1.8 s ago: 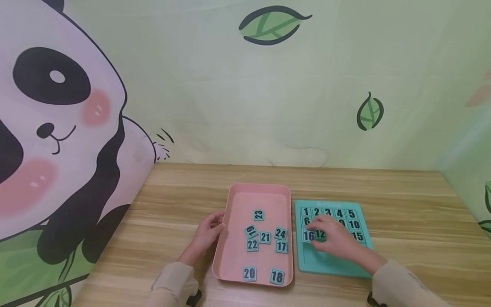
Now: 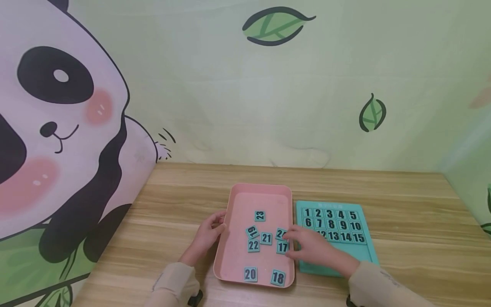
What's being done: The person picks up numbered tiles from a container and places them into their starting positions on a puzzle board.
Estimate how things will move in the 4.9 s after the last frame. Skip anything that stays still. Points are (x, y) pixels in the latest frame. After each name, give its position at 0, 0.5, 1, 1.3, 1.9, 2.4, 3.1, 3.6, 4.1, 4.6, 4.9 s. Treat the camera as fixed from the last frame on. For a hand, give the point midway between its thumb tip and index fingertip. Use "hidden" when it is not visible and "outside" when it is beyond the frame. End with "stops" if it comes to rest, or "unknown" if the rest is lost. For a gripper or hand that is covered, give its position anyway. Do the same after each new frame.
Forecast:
teal tile number 17: (282, 247) (282, 248) (278, 250) (277, 250) (295, 238) (323, 237) (323, 245) stops
right hand: (278, 239) (275, 241) (273, 242) (272, 242) (288, 231) (313, 231) (314, 237) (313, 238) (299, 228) (276, 239) (268, 254)

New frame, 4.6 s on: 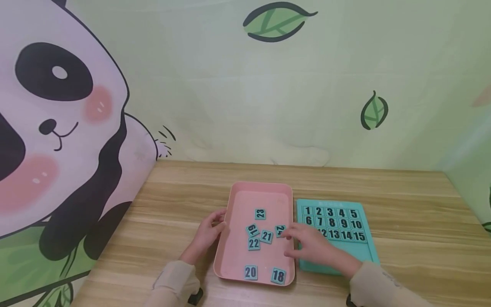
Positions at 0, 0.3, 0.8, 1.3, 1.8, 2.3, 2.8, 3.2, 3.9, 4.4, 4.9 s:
teal tile number 18: (278, 275) (278, 275) (278, 275) (274, 272) (271, 259) (288, 241) (322, 231) (336, 238) (337, 246) stops
right hand: (276, 237) (269, 253) (269, 267) (267, 264) (268, 250) (282, 235) (314, 225) (327, 231) (327, 239) (319, 230) (294, 223)

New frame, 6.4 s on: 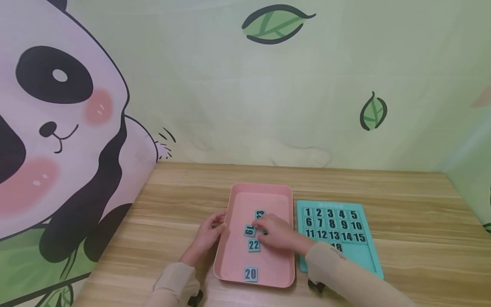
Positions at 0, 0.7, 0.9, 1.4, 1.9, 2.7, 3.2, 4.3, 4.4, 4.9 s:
teal tile number 19: (250, 230) (249, 232) (249, 232) (248, 231) (247, 231) (246, 230) (249, 229) (294, 226) (301, 226) (330, 229)
right hand: (250, 225) (247, 224) (248, 218) (245, 222) (246, 222) (245, 222) (246, 222) (287, 221) (293, 222) (321, 225)

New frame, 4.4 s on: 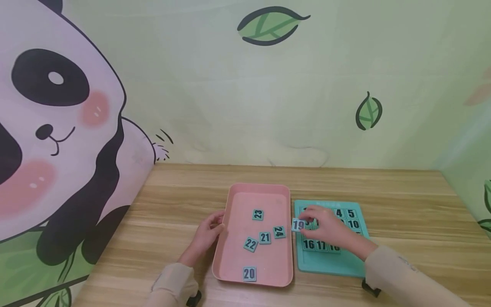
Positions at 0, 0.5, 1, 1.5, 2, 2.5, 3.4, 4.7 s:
teal tile number 19: (298, 225) (327, 228) (346, 238) (349, 247) (347, 247) (347, 247) hidden (347, 247)
right hand: (291, 221) (318, 224) (335, 233) (337, 240) (337, 241) (334, 238) (307, 227) (248, 259)

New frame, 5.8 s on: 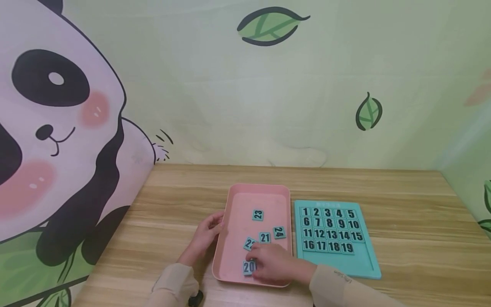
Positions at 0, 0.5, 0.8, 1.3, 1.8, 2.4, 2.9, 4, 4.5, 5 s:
teal tile number 20: (249, 267) (267, 248) (289, 237) (329, 228) (354, 237) (361, 248) stops
right hand: (246, 259) (263, 242) (283, 232) (320, 223) (343, 230) (348, 240) (345, 237) (266, 227) (259, 230) (259, 231)

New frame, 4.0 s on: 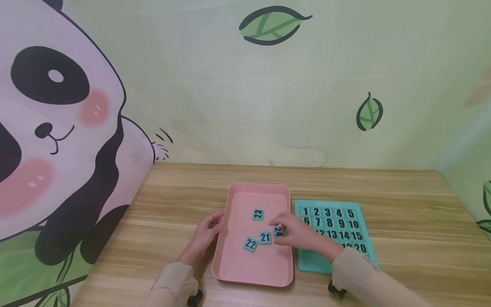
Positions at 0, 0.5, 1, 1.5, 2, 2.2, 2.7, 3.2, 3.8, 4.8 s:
teal tile number 21: (265, 238) (264, 238) (264, 237) (275, 232) (306, 236) (312, 245) (313, 257) (310, 256) (310, 257) hidden
right hand: (267, 227) (259, 230) (259, 231) (270, 227) (297, 231) (303, 238) (303, 249) (300, 249) (280, 228) (246, 237)

